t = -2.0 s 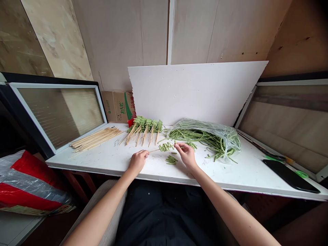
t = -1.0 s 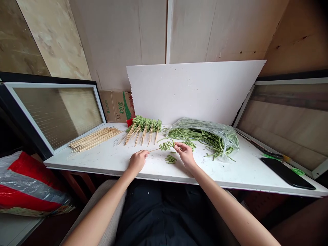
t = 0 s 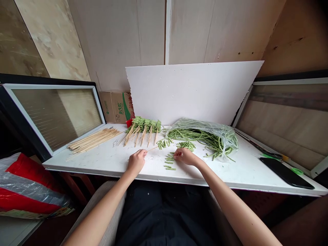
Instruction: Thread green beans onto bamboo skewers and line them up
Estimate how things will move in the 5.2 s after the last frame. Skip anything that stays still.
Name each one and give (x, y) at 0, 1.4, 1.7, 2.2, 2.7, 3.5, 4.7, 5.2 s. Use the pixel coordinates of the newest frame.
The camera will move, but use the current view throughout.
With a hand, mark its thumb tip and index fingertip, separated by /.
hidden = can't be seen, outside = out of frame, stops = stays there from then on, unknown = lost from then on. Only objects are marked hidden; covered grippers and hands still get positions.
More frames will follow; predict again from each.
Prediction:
right hand: (174, 157)/(174, 158) (177, 158)/(178, 156) (177, 147)/(179, 152) (180, 143)/(178, 145) (179, 144)/(179, 147) (178, 143)/(177, 145) (178, 143)/(177, 145) (177, 144)/(176, 148)

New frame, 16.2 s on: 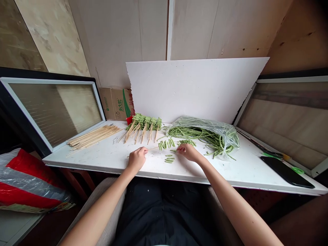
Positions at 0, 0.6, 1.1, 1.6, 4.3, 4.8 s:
bamboo skewer with green beans: (159, 146) (159, 146) (157, 141) (134, 127) hidden hidden
cut green bean piece: (174, 152) (180, 142) (178, 143) (176, 144) (172, 146) (172, 146)
left hand: (141, 154)/(147, 152) (143, 153)/(148, 153) (144, 149)/(146, 150) (127, 140)/(129, 138) unknown
right hand: (175, 152)/(178, 152) (180, 140)/(179, 143) (178, 142)/(177, 145) (176, 143)/(176, 146) (173, 146)/(175, 148) (173, 146)/(175, 149)

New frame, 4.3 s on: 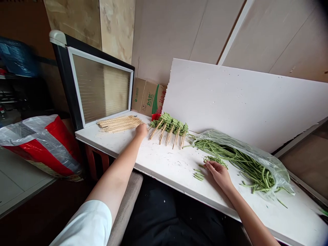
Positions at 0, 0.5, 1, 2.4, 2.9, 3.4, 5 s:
cut green bean piece: (205, 163) (205, 162) (205, 163) (204, 164) (203, 164) (203, 164) (228, 160)
right hand: (206, 162)/(204, 164) (206, 163)/(204, 165) (206, 163)/(203, 166) (207, 165)/(203, 166) (206, 166)/(202, 165) (205, 166)/(202, 166) (230, 159)/(224, 158)

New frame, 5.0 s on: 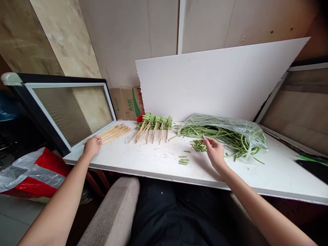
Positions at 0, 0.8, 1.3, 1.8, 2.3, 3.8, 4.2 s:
cut green bean piece: (204, 139) (229, 153) (205, 142) (194, 146) (190, 148) stops
bare bamboo skewer: hidden (169, 148) (163, 148) (166, 152) (168, 155) (171, 155) (171, 155)
right hand: (204, 138)/(202, 138) (232, 153)/(228, 153) (207, 140)/(204, 141) (196, 147)/(192, 146) (192, 149)/(190, 148) (193, 148)/(192, 148) (193, 149)/(192, 150)

